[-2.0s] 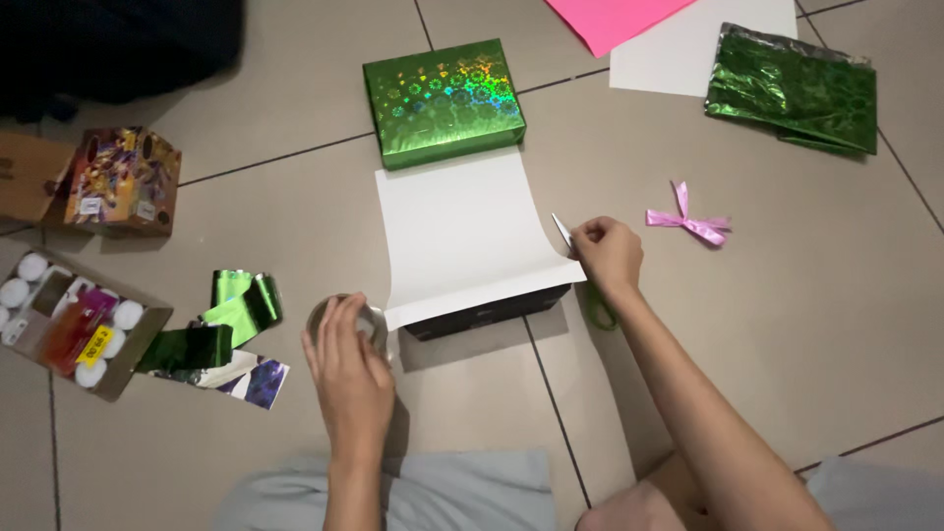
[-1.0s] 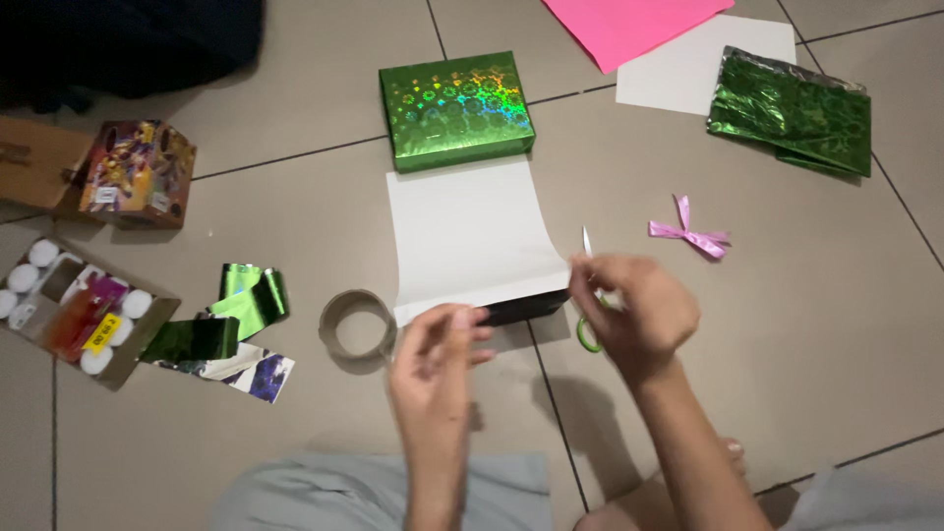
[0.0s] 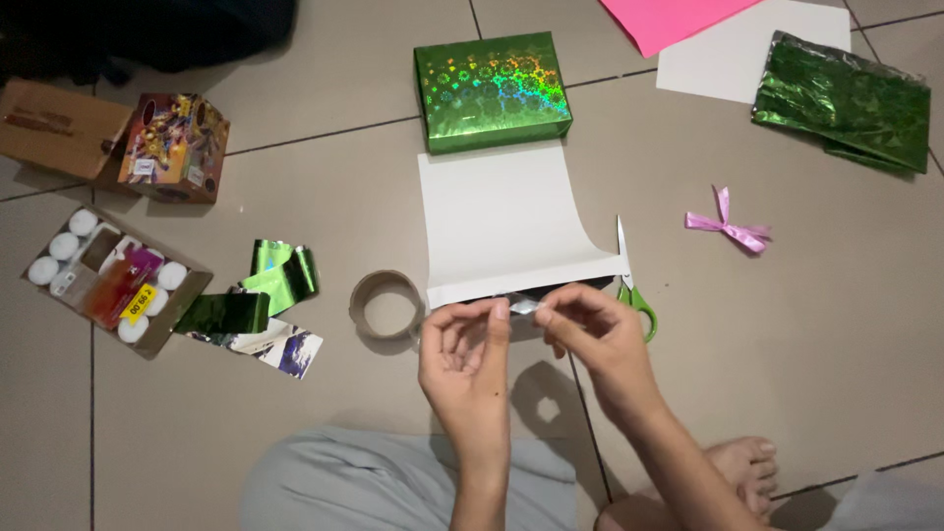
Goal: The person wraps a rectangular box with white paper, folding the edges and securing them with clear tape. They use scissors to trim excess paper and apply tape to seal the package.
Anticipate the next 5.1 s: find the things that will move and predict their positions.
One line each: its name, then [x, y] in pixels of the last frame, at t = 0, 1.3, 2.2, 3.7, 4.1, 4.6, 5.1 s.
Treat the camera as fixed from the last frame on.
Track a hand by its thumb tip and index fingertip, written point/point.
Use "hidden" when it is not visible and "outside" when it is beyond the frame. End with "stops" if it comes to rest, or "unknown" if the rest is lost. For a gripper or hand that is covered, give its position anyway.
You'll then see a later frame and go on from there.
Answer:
white wrapping paper sheet: [507, 224] [505, 233] [498, 233] [497, 236] [498, 237] [501, 245] [505, 261]
flat black box: [531, 298] [522, 308] [518, 309] [522, 312] [526, 310] [524, 322] hidden
left hand: [499, 311]/[479, 309] [493, 316]/[496, 296] [504, 318]/[505, 301] [512, 311]/[504, 307] [508, 315]/[505, 312] [512, 327]/[505, 311] [520, 359]/[523, 325]
right hand: [545, 314]/[541, 314] [550, 297]/[558, 302] [532, 294]/[558, 306] [533, 301]/[541, 293] [525, 299]/[544, 297] [563, 322]/[550, 287] [560, 339]/[537, 317]

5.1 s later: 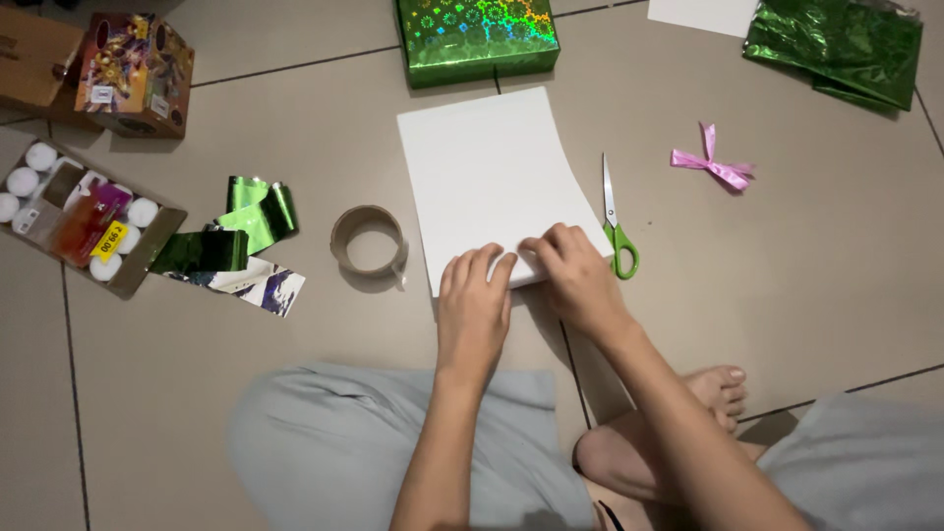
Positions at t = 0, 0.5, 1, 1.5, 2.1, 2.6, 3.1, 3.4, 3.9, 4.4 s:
white wrapping paper sheet: [494, 189] [496, 181] [496, 178] [495, 172] [498, 165] [501, 175] [499, 187] [509, 210] [523, 242] [529, 260]
left hand: [507, 289]/[511, 255] [505, 283]/[506, 246] [505, 262]/[505, 239] [510, 261]/[501, 224] [515, 238]/[490, 178] [513, 282]/[491, 180] [516, 276]/[493, 185] [519, 256]/[507, 195] [523, 282]/[518, 236] [507, 288]/[508, 272]
right hand: [548, 270]/[526, 247] [545, 270]/[518, 236] [520, 262]/[507, 235] [512, 217]/[501, 173] [515, 230]/[503, 179] [532, 271]/[505, 179] [531, 270]/[507, 184] [534, 258]/[519, 197] [529, 271]/[531, 232] [551, 285]/[544, 271]

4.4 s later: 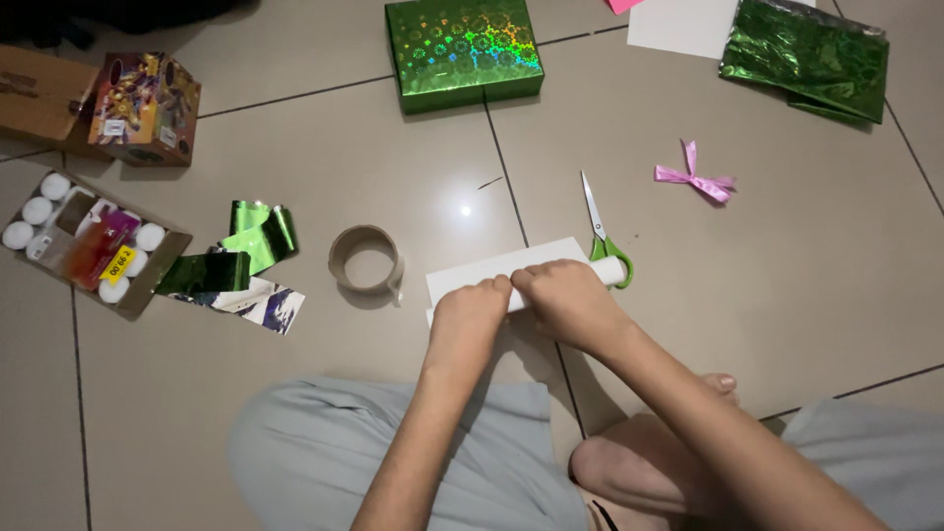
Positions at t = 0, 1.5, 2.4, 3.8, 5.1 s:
white wrapping paper sheet: [513, 283] [496, 264] [516, 302] [524, 336] [499, 237]
flat black box: hidden hidden [480, 266] [498, 257] hidden
left hand: [494, 310]/[494, 295] [466, 291]/[444, 255] [412, 263]/[429, 270] [533, 402]/[561, 342] [462, 253]/[429, 223]
right hand: [535, 306]/[527, 293] [529, 315]/[499, 257] [569, 239]/[571, 236] [537, 280]/[551, 248] [563, 218]/[567, 223]

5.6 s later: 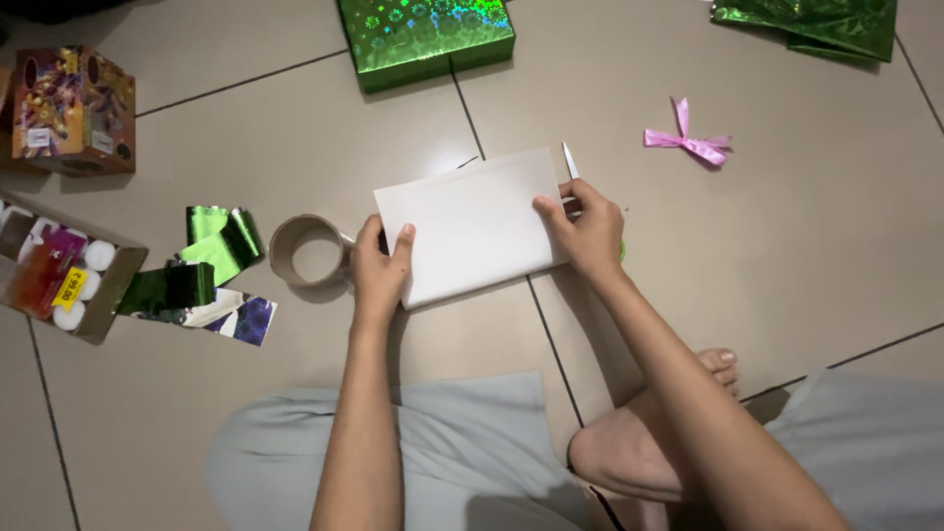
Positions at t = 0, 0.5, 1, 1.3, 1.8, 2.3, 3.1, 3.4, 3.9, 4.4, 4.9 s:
white wrapping paper sheet: [475, 227] [472, 232] [473, 248] [476, 247] [479, 239] stops
left hand: [410, 228]/[400, 225] [409, 228]/[396, 227] [402, 224]/[396, 239] [402, 223]/[394, 236] [401, 224]/[393, 234] [402, 224]/[387, 225] [469, 248]/[442, 209] [460, 245]/[432, 207] [468, 250]/[446, 213] [494, 309]/[439, 217] [469, 258]/[441, 207]
right hand: [538, 203]/[557, 204] [519, 187]/[533, 174] [517, 191]/[546, 200] [514, 191]/[544, 198] [461, 307]/[443, 278] [459, 281]/[446, 227] [467, 256]/[450, 213] [463, 262]/[455, 209] [470, 253]/[456, 209] [468, 291]/[454, 207] [476, 264]/[469, 211]

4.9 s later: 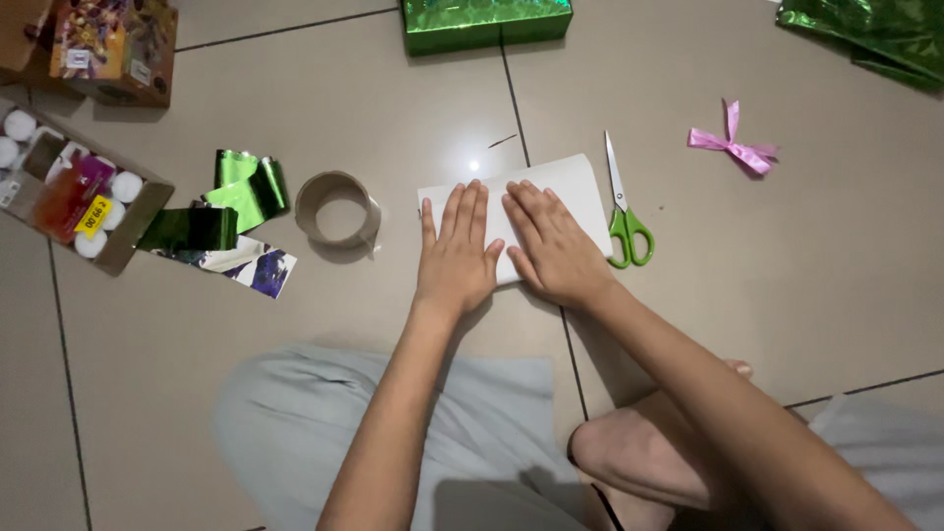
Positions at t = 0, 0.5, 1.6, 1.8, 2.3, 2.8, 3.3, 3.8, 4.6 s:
white wrapping paper sheet: [513, 223] [512, 233] [509, 208] [517, 201] [527, 194] [521, 205] [518, 206] [518, 192] [520, 189]
left hand: [501, 244]/[479, 187] [503, 244]/[479, 189] [472, 232]/[462, 206] [467, 235]/[483, 214] [473, 223]/[475, 217] [485, 221]/[478, 214] [480, 217]/[475, 215] [489, 245]/[487, 232] [487, 238]/[491, 196]
right hand: [509, 250]/[509, 194] [534, 277]/[498, 186] [553, 206]/[552, 189] [558, 202]/[562, 208] [561, 189]/[560, 197] [547, 207]/[561, 192] [541, 204]/[558, 194] [548, 239]/[549, 232] [539, 232]/[544, 226]

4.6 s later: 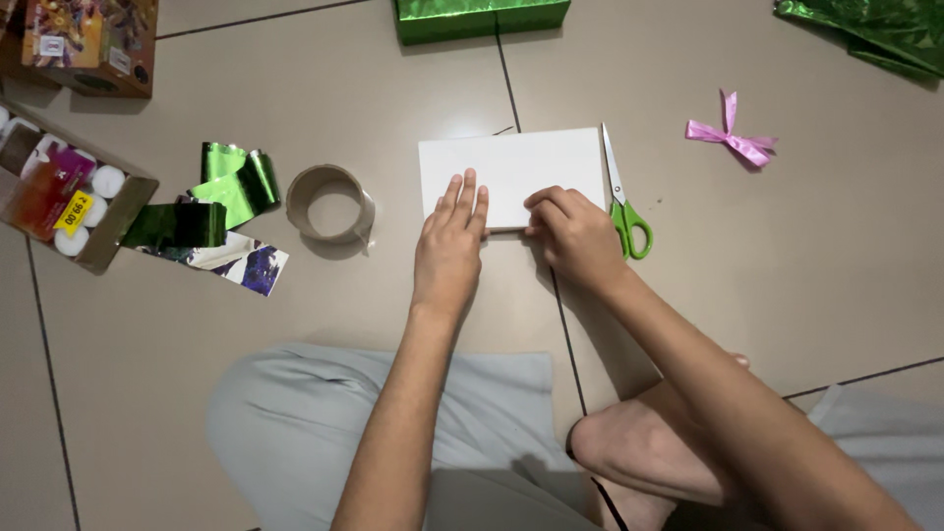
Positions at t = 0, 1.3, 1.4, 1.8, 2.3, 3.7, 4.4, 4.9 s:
white wrapping paper sheet: [512, 180] [511, 172] [511, 170] [518, 161] [520, 199] [516, 183] [506, 215] [504, 233]
green-handled scissors: [621, 201] [621, 201] [621, 201] [621, 201] [621, 201] [615, 203] [635, 167] [687, 183]
left hand: [478, 230]/[483, 187] [499, 225]/[480, 198] [503, 233]/[483, 215] [510, 245]/[502, 198] [489, 211]/[485, 197] [460, 193]/[449, 182] [435, 197]/[435, 196] [434, 199]/[434, 196]
right hand: [532, 223]/[537, 218] [539, 221]/[538, 217] [552, 218]/[552, 215] [555, 180]/[552, 174] [530, 186]/[539, 170] [616, 243]/[653, 232] [671, 193]/[673, 184] [726, 192]/[714, 200]

